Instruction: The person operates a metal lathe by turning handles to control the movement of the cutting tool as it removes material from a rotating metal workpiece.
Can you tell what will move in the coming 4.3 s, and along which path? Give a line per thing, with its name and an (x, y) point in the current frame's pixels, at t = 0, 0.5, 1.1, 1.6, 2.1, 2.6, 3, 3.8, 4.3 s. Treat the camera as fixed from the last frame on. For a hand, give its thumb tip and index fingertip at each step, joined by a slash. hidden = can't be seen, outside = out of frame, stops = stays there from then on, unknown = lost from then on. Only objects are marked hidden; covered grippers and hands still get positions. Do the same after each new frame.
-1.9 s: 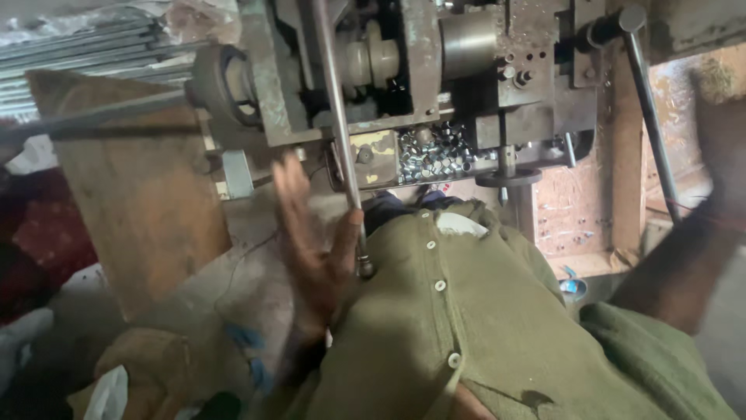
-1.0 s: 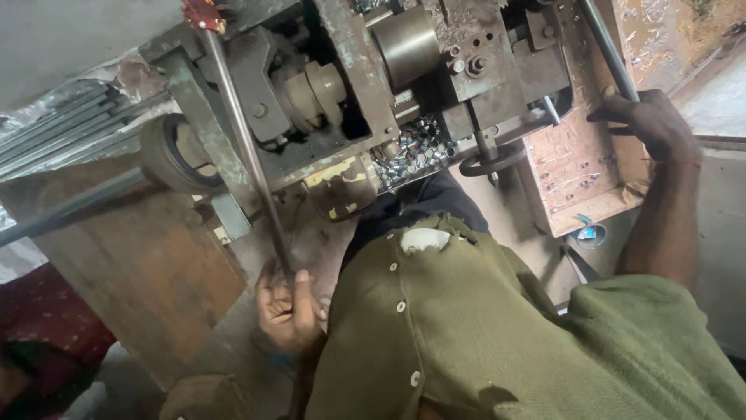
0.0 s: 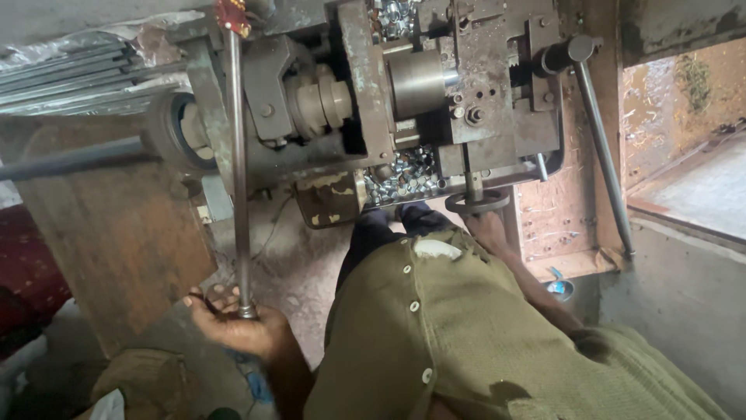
long steel lever with red cloth: (240, 169) (213, 175) (209, 171) (207, 162) (215, 156) stops
round metal handwheel: (477, 202) (477, 189) (487, 183) (488, 185) (492, 184) (491, 171) (489, 164) (489, 172) (488, 181)
left hand: (186, 307)/(193, 290) (163, 323)/(141, 321) (124, 316)/(131, 299) (117, 293)/(132, 282) (116, 278)/(132, 270) (119, 271)/(133, 264) (123, 269)/(136, 261) stops
right hand: (460, 215)/(466, 213) (460, 198)/(461, 190) (442, 201)/(452, 212) (476, 198)/(478, 202) (496, 204)/(496, 198) (471, 212)/(462, 215) (512, 193)/(487, 204) (512, 211)/(505, 205) (508, 213)/(501, 204)

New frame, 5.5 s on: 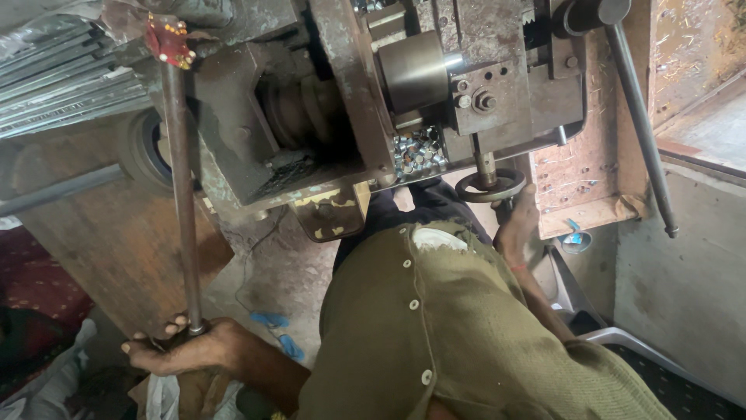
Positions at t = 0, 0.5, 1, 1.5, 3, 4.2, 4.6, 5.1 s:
left hand: (125, 350)/(136, 334) (126, 348)/(137, 333) (126, 349)/(133, 333) (119, 357)/(133, 334) (111, 357)/(124, 335) (124, 358)/(126, 331) (123, 357)/(125, 332) (155, 335)/(118, 340)
right hand: (534, 187)/(499, 189) (549, 181)/(511, 201) (550, 176)/(517, 203) (462, 202)/(470, 193) (481, 196)/(479, 191) (547, 180)/(512, 207) (512, 189)/(497, 211) (491, 209)/(488, 213)

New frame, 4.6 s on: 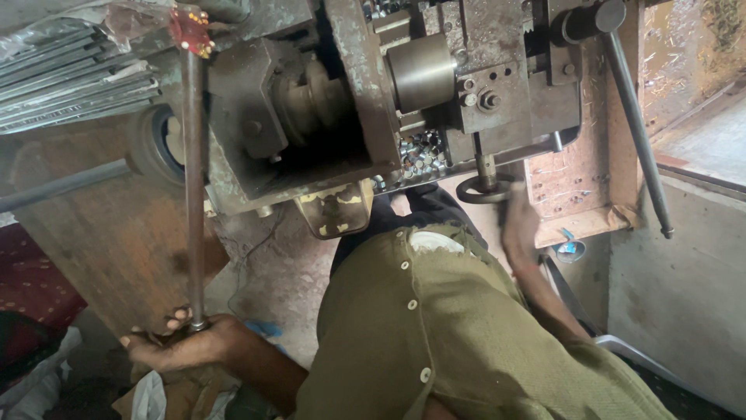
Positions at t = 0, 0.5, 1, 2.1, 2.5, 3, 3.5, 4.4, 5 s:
left hand: (125, 346)/(126, 322) (158, 322)/(120, 328) (141, 340)/(123, 341) (120, 344)/(135, 325) (120, 346)/(133, 323) (126, 342)/(125, 327) (152, 332)/(132, 330) (132, 349)/(127, 322) (135, 337)/(135, 322)
right hand: (509, 186)/(494, 209) (488, 207)/(485, 212) (465, 199)/(465, 194) (539, 177)/(510, 204) (526, 180)/(504, 208) (501, 204)/(498, 206) (468, 196)/(475, 190) (530, 180)/(501, 193) (529, 180)/(504, 206)

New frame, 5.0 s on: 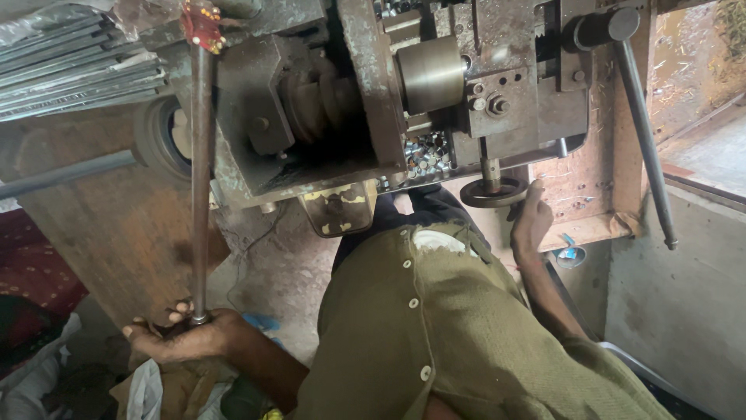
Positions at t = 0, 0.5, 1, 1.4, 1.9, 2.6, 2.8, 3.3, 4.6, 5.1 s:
left hand: (137, 328)/(137, 314) (151, 322)/(119, 323) (164, 321)/(130, 322) (133, 336)/(128, 320) (129, 336)/(124, 317) (151, 328)/(125, 318) (138, 330)/(119, 315) (182, 302)/(138, 330) (163, 312)/(128, 320) (145, 327)/(130, 325)
right hand: (534, 184)/(508, 209) (506, 199)/(503, 204) (474, 199)/(480, 195) (498, 197)/(493, 193) (538, 185)/(509, 209) (530, 186)/(508, 210) (467, 202)/(470, 202) (470, 205)/(469, 206) (549, 185)/(517, 213) (541, 184)/(510, 212)

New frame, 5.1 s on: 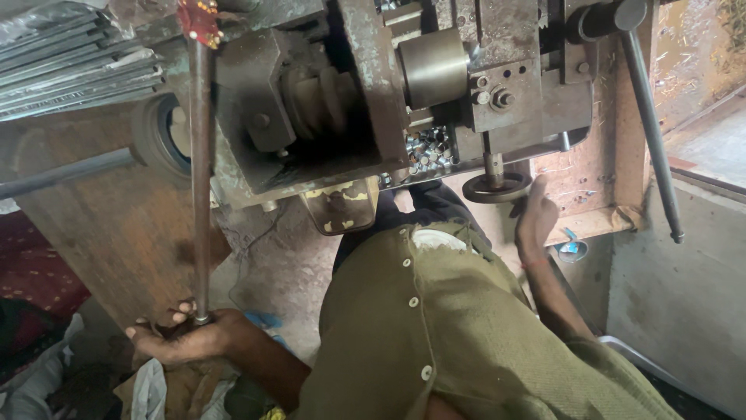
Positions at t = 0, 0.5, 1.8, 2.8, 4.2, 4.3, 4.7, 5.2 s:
left hand: (142, 324)/(128, 321) (163, 306)/(126, 316) (162, 306)/(124, 323) (174, 304)/(131, 324) (163, 313)/(126, 322) (157, 319)/(122, 320) (171, 303)/(128, 330) (166, 308)/(121, 331)
right hand: (544, 179)/(512, 208) (513, 198)/(505, 203) (534, 183)/(508, 197) (471, 194)/(475, 194) (521, 186)/(503, 189) (541, 182)/(513, 182) (555, 179)/(518, 194) (469, 200)/(475, 193)

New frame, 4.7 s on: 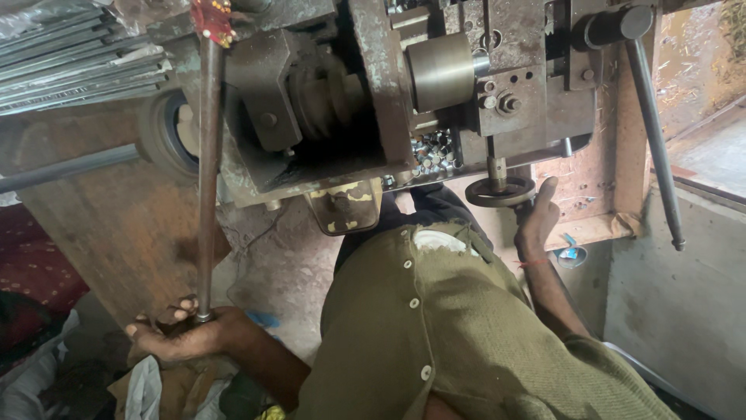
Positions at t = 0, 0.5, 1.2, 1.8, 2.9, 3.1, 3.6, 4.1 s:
left hand: (173, 302)/(130, 329) (168, 306)/(124, 330) (188, 306)/(148, 334) (168, 310)/(131, 328) (165, 308)/(126, 324) (167, 308)/(125, 330) (188, 312)/(147, 330) (147, 328)/(117, 324)
right hand: (556, 181)/(518, 196) (469, 201)/(476, 195) (485, 193)/(486, 190) (481, 206)/(478, 213) (493, 198)/(482, 210) (492, 191)/(492, 193) (493, 195)/(491, 188) (484, 202)/(482, 201)

